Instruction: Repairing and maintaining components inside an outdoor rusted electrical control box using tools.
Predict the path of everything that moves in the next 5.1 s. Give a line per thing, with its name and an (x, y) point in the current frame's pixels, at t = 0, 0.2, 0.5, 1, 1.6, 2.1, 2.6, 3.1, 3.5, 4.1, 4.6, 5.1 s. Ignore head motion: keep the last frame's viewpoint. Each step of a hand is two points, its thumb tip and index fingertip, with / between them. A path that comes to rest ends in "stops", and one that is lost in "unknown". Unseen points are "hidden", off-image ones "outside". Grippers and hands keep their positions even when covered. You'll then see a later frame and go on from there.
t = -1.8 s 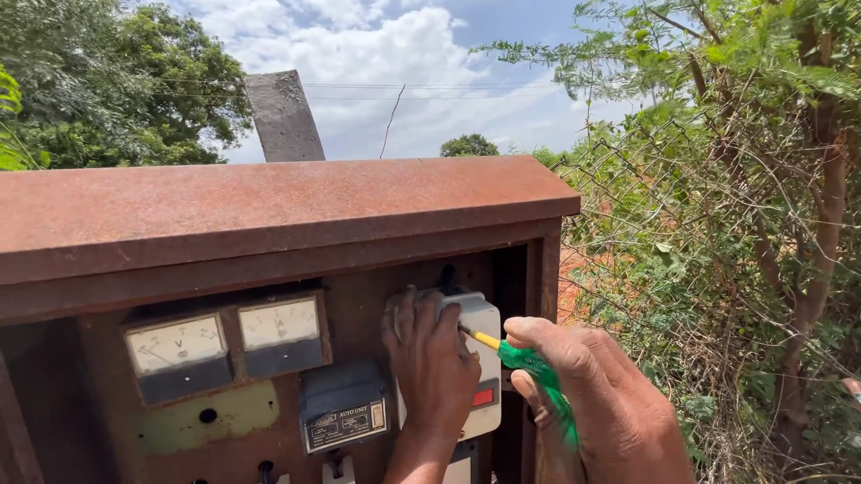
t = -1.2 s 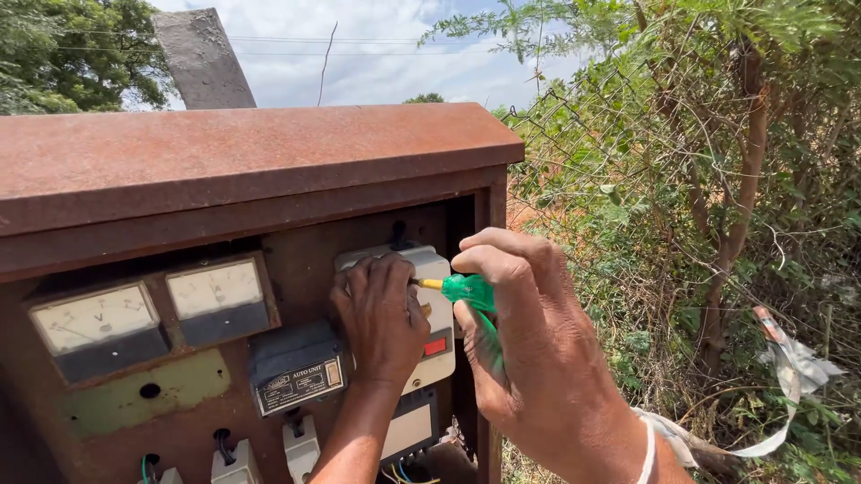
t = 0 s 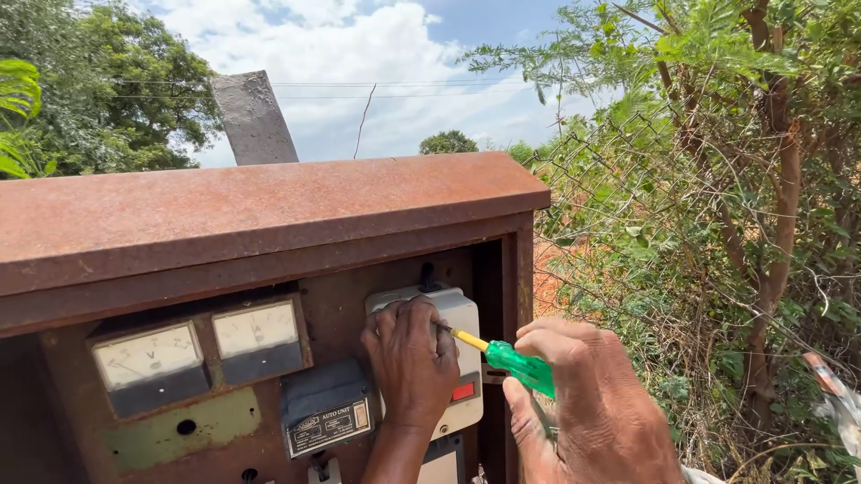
green-handled screwdriver with yellow shaft: (502, 355) (502, 359) (501, 369) (490, 380) (502, 385) (499, 390) (505, 390) (509, 371) (507, 381) (522, 374) (516, 377) (507, 372)
right hand: (508, 374)/(528, 340) (503, 388)/(522, 367) (511, 397)/(529, 367) (492, 410)/(499, 391) (502, 383)/(514, 380) (501, 415)/(520, 389) (509, 429)/(527, 415) (514, 391)/(534, 367) (513, 408)/(524, 380) (523, 397)/(558, 388) (517, 395)/(561, 381) (525, 407)/(547, 367)

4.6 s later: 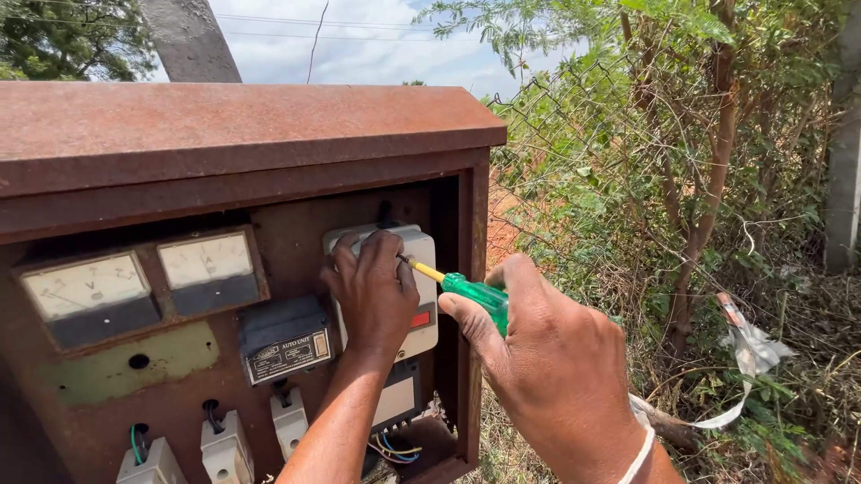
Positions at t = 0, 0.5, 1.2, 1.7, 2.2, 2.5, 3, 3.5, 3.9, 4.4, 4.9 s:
green-handled screwdriver with yellow shaft: (457, 285) (450, 284) (447, 294) (442, 296) (446, 304) (454, 309) (451, 310) (449, 311) (442, 303) (449, 314) (472, 334)
left hand: (402, 265)/(398, 247) (390, 258)/(386, 241) (387, 256)/(385, 243) (389, 262)/(377, 243) (391, 265)/(387, 251) (390, 262)/(387, 247) (390, 267)/(379, 242) (382, 265)/(365, 232) (386, 263)/(372, 233) (388, 262)/(389, 247) (393, 264)/(389, 247)
right hand: (457, 300)/(499, 288) (465, 314)/(487, 279) (454, 314)/(475, 289) (446, 333)/(451, 299) (438, 335)/(461, 321) (455, 331)/(482, 311) (451, 331)/(477, 310) (458, 340)/(477, 312) (448, 326)/(470, 301) (442, 320)/(471, 307) (479, 344)/(503, 333)

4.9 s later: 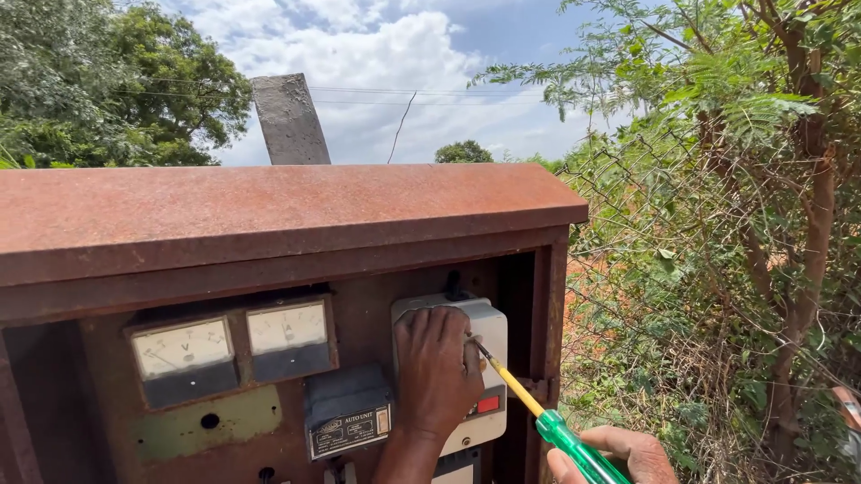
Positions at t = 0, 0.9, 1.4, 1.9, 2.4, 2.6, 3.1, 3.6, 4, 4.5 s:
green-handled screwdriver with yellow shaft: (552, 426) (549, 422) (544, 422) (546, 421) (580, 428) (517, 370) (492, 337) (502, 338) (507, 343) (531, 368)
left hand: (469, 345)/(467, 327) (474, 338)/(469, 326) (464, 342)/(467, 316) (465, 338)/(461, 315) (466, 337)/(417, 301) (471, 338)/(421, 308) (456, 338)/(407, 302) (445, 347)/(392, 310) (445, 345)/(398, 311) (463, 369)/(408, 335)
right hand: (561, 440)/(588, 429) (556, 439)/(572, 432) (550, 442)/(567, 435) (553, 442)/(568, 433) (544, 432)/(573, 415) (497, 372)/(510, 356) (461, 333)/(474, 335) (456, 333)/(479, 326) (461, 332)/(488, 327) (488, 371)/(517, 326)

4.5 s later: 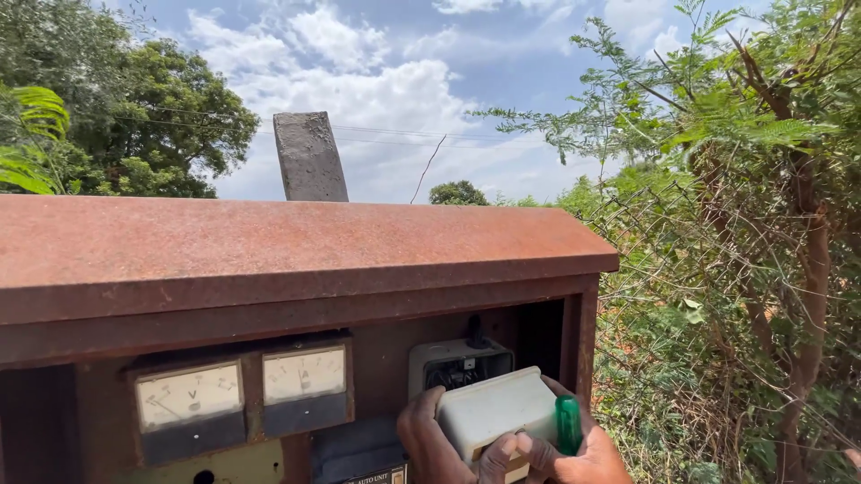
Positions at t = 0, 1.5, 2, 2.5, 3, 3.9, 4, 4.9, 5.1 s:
green-handled screwdriver with yellow shaft: (568, 428) (550, 401) (543, 401) (544, 408) (533, 417) (527, 397) (524, 394) (521, 404) (521, 404)
grey starter cover with red button: (503, 437) (493, 399) (489, 397) (487, 397) (492, 400) (494, 404) (492, 406) stops
left hand: (503, 430)/(436, 388) (491, 385)/(426, 358) (489, 380)/(422, 360) (487, 376)/(459, 355) (487, 374)/(466, 366) (482, 368)/(467, 361) stops
right hand: (523, 431)/(547, 379) (506, 386)/(517, 359) (505, 392)/(521, 364) (509, 400)/(541, 365) (503, 394)/(510, 384) (505, 376)/(514, 365) (501, 378)/(515, 366) (503, 389)/(514, 373) (504, 392)/(514, 379)

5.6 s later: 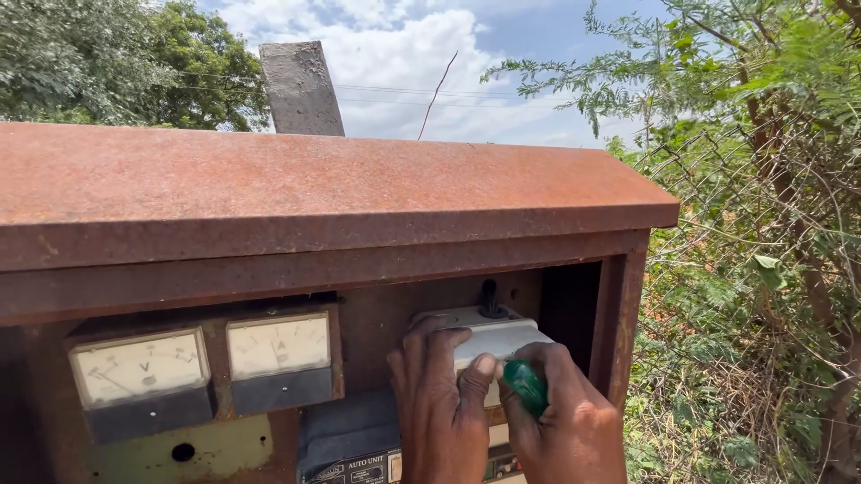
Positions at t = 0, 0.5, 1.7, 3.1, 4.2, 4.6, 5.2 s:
green-handled screwdriver with yellow shaft: (527, 387) (526, 377) (520, 371) (530, 355) (534, 365) (596, 397) (656, 421)
left hand: (485, 348)/(465, 334) (484, 353)/(466, 337) (487, 353)/(469, 328) (484, 372)/(469, 326) (490, 402)/(470, 333) (495, 421)/(500, 344) (529, 403)/(488, 326)
right hand: (505, 371)/(525, 360) (506, 366)/(522, 347) (500, 379)/(525, 354) (507, 364)/(520, 377) (507, 365)/(514, 379) (542, 370)/(574, 398) (632, 424)/(698, 382)

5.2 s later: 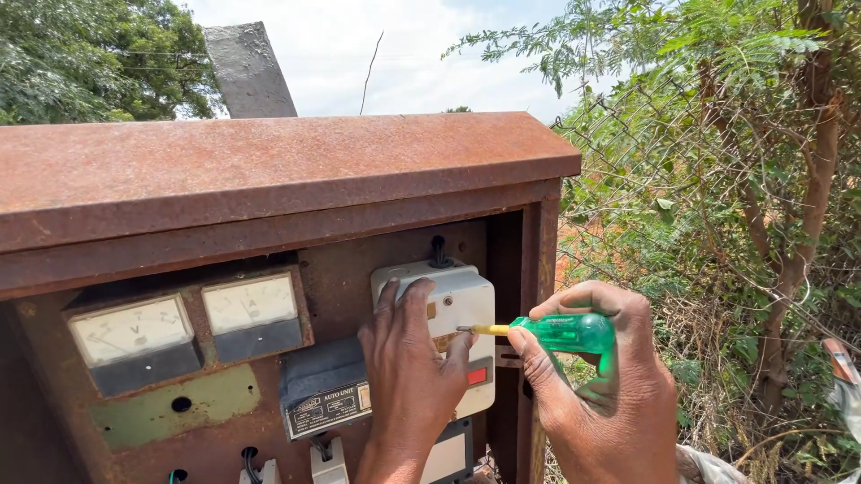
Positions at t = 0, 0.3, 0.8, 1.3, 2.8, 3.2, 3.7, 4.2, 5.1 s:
green-handled screwdriver with yellow shaft: (538, 332) (534, 337) (522, 354) (570, 371) (571, 357) (549, 370) (574, 378) (574, 360) (567, 360)
left hand: (470, 342)/(433, 281) (467, 333)/(439, 296) (465, 329)/(449, 299) (465, 321)/(461, 305) (459, 333)/(466, 312) (475, 337)/(467, 312) (471, 323)/(472, 313) (472, 327)/(472, 310) (470, 332)/(471, 310)
right hand: (521, 337)/(567, 300) (518, 343)/(575, 293) (519, 377)/(557, 336) (567, 392)/(598, 376) (592, 375)/(620, 341) (542, 399)/(573, 360) (574, 403)/(602, 362) (575, 379)/(602, 354) (579, 362)/(610, 344)

